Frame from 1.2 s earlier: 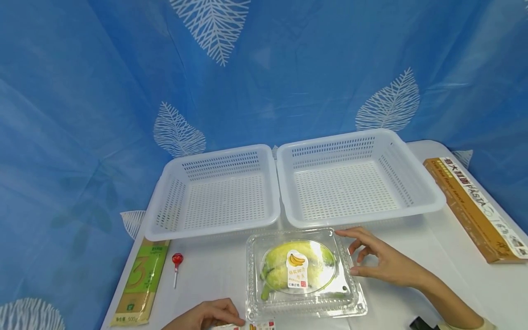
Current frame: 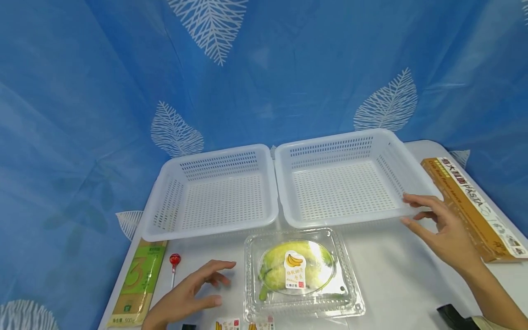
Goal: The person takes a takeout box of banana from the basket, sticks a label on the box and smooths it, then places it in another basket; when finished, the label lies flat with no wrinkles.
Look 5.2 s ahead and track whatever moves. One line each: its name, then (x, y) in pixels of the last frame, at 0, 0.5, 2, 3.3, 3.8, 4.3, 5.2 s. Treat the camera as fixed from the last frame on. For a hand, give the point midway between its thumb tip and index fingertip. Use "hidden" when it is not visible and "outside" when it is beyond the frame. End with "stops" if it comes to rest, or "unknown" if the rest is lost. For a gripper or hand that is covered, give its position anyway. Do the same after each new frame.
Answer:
clear plastic box of bananas with label: (302, 272) (302, 272) (303, 281) (305, 260) (310, 243) (320, 215) (333, 177)
left hand: (228, 280) (248, 268) (253, 275) (247, 244) (254, 227) (267, 201) (285, 167)
right hand: (406, 209) (421, 196) (424, 197) stops

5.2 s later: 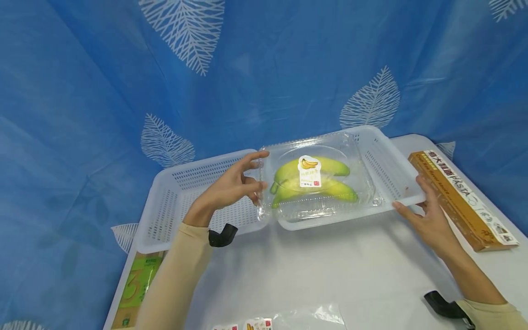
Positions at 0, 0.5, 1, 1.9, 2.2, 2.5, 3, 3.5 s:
clear plastic box of bananas with label: (317, 177) (323, 165) (328, 166) (333, 174) (336, 176) stops
left hand: (270, 170) (280, 162) (291, 162) (303, 169) (307, 171) (308, 171) (305, 165) (294, 176)

